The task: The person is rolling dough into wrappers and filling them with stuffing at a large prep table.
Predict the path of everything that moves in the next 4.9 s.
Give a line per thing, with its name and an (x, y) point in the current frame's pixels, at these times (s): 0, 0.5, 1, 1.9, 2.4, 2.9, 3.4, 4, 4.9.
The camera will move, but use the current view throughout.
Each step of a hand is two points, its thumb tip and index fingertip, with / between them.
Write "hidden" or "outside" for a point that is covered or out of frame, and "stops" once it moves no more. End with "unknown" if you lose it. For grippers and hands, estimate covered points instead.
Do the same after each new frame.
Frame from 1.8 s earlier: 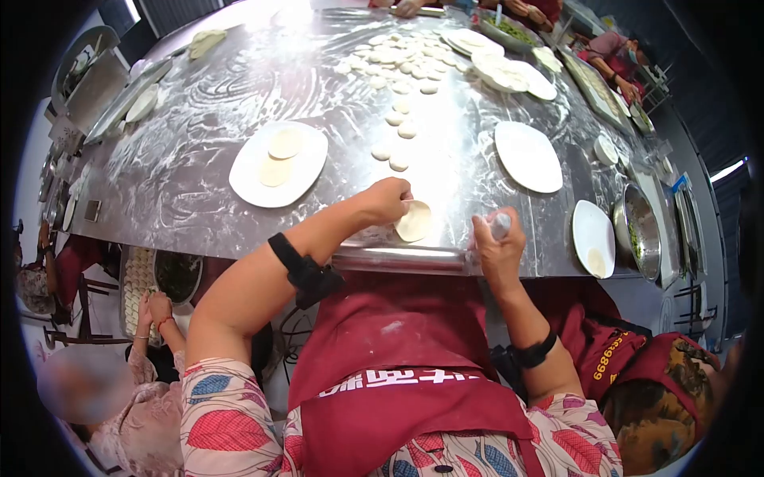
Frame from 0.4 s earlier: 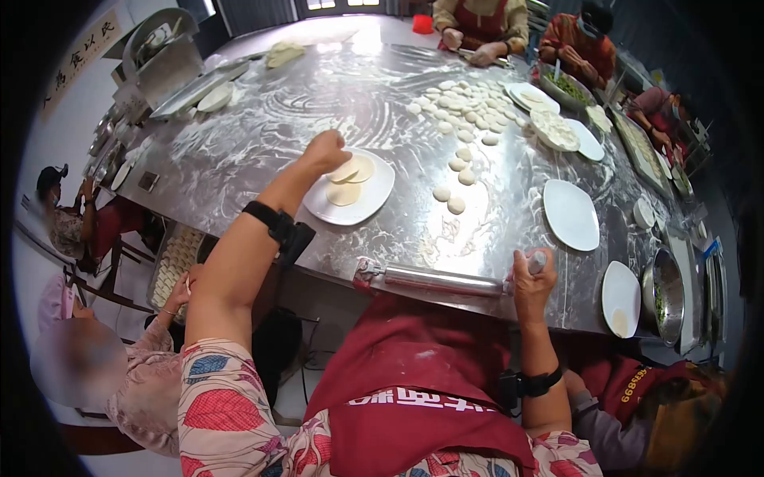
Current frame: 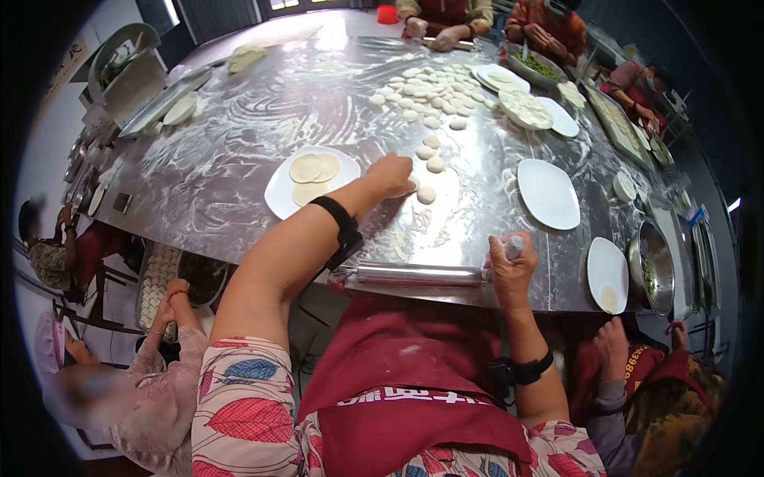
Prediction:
steel rolling pin with handle: (418, 275) (426, 265) (430, 259) (421, 275) (425, 271) (425, 263) (425, 261) (423, 255) (421, 269)
round dough piece: (411, 186) (437, 247) (436, 247) (434, 248) (439, 251) (445, 248) (446, 245) (443, 237) (435, 249)
left hand: (410, 183)/(405, 171) (441, 245)/(441, 240) (444, 240)/(441, 238) (428, 237)/(427, 232) (430, 244)/(427, 247) (431, 245)/(427, 246) (437, 241)/(433, 239) (434, 234)/(431, 232) (427, 244)/(428, 241)
right hand: (492, 237)/(503, 244) (490, 216)/(502, 223) (483, 209)/(493, 214) (490, 231)/(499, 229) (492, 233)/(501, 233) (486, 219)/(497, 221) (484, 211)/(496, 211) (476, 198)/(489, 202) (488, 228)/(498, 231)

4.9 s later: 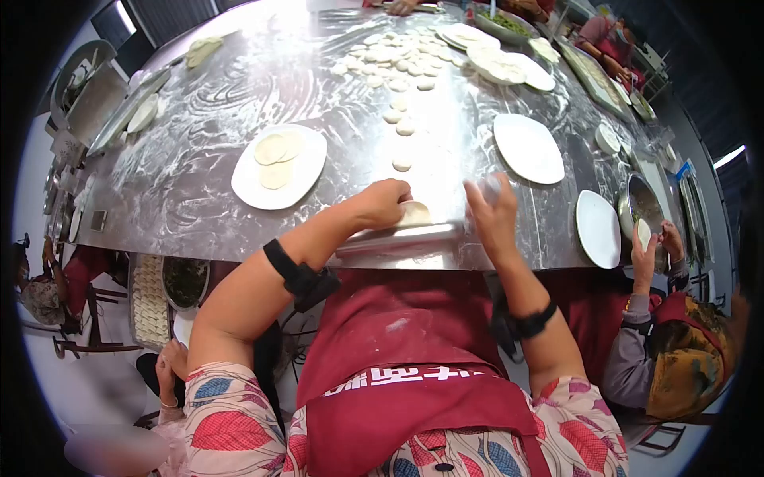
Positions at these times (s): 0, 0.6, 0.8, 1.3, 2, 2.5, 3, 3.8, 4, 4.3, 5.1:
steel rolling pin with handle: (400, 237) (396, 249) (396, 249) (401, 253) (403, 229) (404, 220) (400, 233) (403, 234) (396, 219) (400, 235) (400, 253)
round dough piece: (413, 215) (316, 164) (289, 165) stops
round dough piece: (402, 162) (402, 162) (402, 162) hidden hidden hidden (414, 211) (418, 212) (417, 198) (414, 211) (412, 213)
left hand: (404, 210)/(405, 207) (319, 157)/(313, 151) (293, 135)/(288, 127) (405, 189)/(408, 179) (419, 207)/(416, 206) (418, 200)/(414, 199) (406, 204)/(402, 199) (408, 205)/(404, 201) (414, 197)/(409, 197) (405, 208)/(401, 208) (402, 203)/(400, 201)
right hand: (467, 186)/(478, 189) (475, 208)/(487, 215) (474, 207)/(486, 214) (486, 213)/(487, 214) (466, 165)/(471, 173) (457, 156)/(463, 160) (465, 169)/(472, 173) (470, 179)/(478, 184) (454, 150)/(460, 153) (468, 176)/(475, 181) (479, 205)/(485, 210)

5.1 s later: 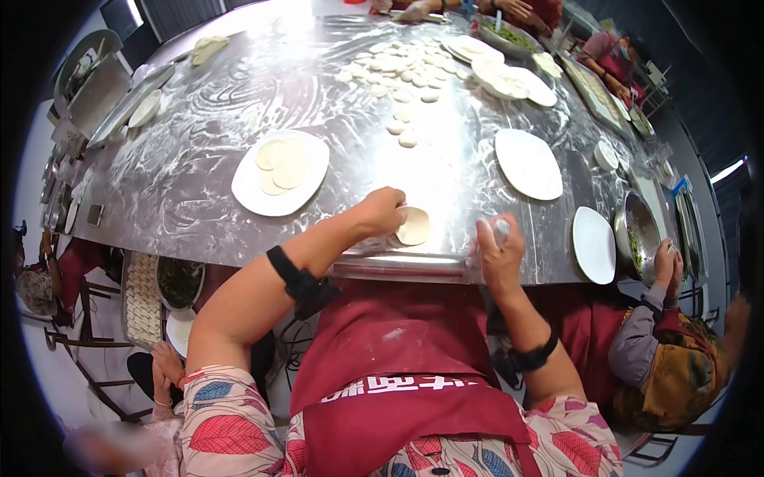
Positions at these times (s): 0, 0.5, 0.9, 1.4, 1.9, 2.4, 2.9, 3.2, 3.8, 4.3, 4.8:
steel rolling pin with handle: (400, 266) (402, 262) (398, 242) (396, 260) (397, 247) (404, 222) (404, 214) (401, 222) (400, 227) (398, 249) (399, 260)
round dough piece: (412, 225) (411, 228) (415, 216) (291, 176) (279, 184) stops
round dough piece: (408, 140) (408, 140) (408, 140) (408, 140) (408, 140) (408, 140) (408, 140) (408, 140) (408, 140) (391, 214) (407, 230)
bunch of small dough pieces: (401, 76) (401, 76) (401, 76) (401, 76) (401, 76) (403, 75) (414, 107) (411, 145) stops
left hand: (403, 216)/(400, 213) (403, 213)/(402, 211) (406, 218)/(401, 212) (279, 159)/(277, 153) (341, 76)/(321, 70) (416, 65)/(405, 53) (429, 105)/(430, 87) (392, 75)/(383, 59) (414, 113)/(413, 101) (381, 203)/(367, 198) (409, 222)/(411, 214)
right hand: (479, 221)/(485, 226) (476, 209)/(483, 212) (466, 187)/(474, 179) (477, 216)/(485, 220) (474, 206)/(480, 208) (467, 224)/(474, 206) (466, 220)/(473, 200) (467, 225)/(473, 205) (466, 213)/(473, 200) (471, 199)/(476, 203) (477, 219)/(483, 222)

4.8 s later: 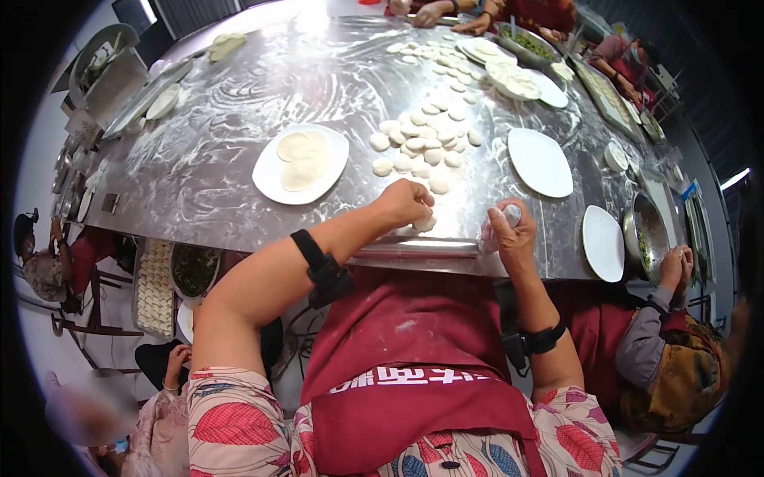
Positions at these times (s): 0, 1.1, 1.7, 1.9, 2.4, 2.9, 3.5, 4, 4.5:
steel rolling pin with handle: (415, 248) (416, 251) (418, 224) (421, 248) (416, 253) (415, 257) (417, 240) (416, 237) (414, 231)
left hand: (425, 214)/(426, 206) (413, 215)/(412, 216) (426, 206)/(416, 208) (426, 217)/(420, 214) (419, 217)/(417, 213) (420, 219)/(418, 215) (424, 214)/(422, 210) stops
right hand: (490, 210)/(496, 213) (490, 212)/(494, 216) (475, 168)/(481, 171) (492, 209)/(498, 209) (489, 219)/(498, 219) (489, 225)/(500, 225) (484, 197)/(494, 198) (482, 190)/(493, 191) (477, 180)/(489, 181)

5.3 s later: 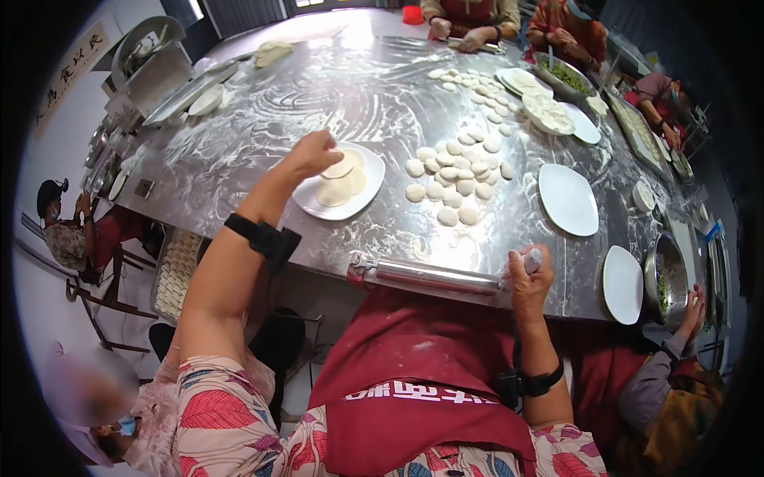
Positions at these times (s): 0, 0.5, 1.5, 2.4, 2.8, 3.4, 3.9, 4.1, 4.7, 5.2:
steel rolling pin with handle: (434, 277) (437, 277) (441, 272) (441, 278) (441, 280) (444, 265) (444, 284) (442, 279) (443, 263) (442, 257)
round dough piece: (415, 192) (426, 211) (448, 253) (455, 255) (452, 250) (459, 251) (477, 235) (460, 246) stops
left hand: (340, 157)/(330, 148) (426, 198)/(417, 180) (447, 243)/(448, 240) (449, 245)/(448, 241) (447, 242)/(444, 237) (451, 246)/(449, 244) (474, 227)/(465, 224) (456, 236)/(446, 236) (456, 243)/(454, 241) (458, 240)/(454, 236)
right hand: (512, 252)/(520, 258) (511, 252)/(521, 256) (513, 243)/(522, 243) (511, 248)/(520, 248) (512, 254)/(521, 255) (509, 231)/(519, 230) (512, 266)/(522, 268) (512, 254)/(521, 257) (507, 223)/(518, 226) (505, 215)/(515, 217)

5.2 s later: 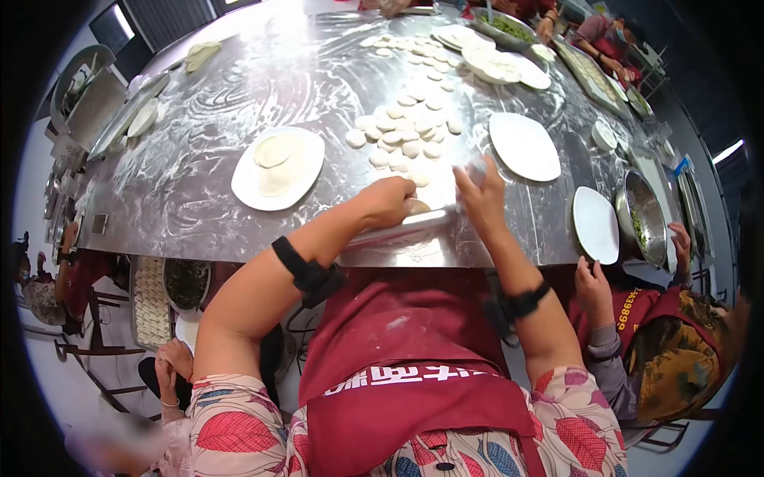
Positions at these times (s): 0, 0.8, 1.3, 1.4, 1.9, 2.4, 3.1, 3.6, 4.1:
steel rolling pin with handle: (396, 227) (395, 250) (390, 241) (392, 241) (402, 239) (402, 241) (396, 251) (399, 243) (396, 228)
round dough piece: (415, 207) (415, 221) (288, 170) stops
round dough piece: (420, 179) (420, 179) (420, 179) (420, 179) (418, 200) (415, 221) (407, 223) (412, 224) (416, 213)
left hand: (411, 205)/(407, 202) (407, 222)/(407, 215) (299, 141)/(296, 132) (359, 157)/(363, 146) (421, 190)/(424, 180) (418, 214)/(412, 204) (403, 207)/(400, 201) (399, 218)/(396, 216) (408, 211)/(403, 206)
right hand: (456, 170)/(468, 171) (470, 203)/(480, 203) (467, 197)/(479, 200) (467, 194)/(478, 197) (466, 194)/(477, 197) (468, 197)/(478, 203) (470, 210)/(480, 209) (466, 200)/(479, 202) (458, 173)/(469, 172)

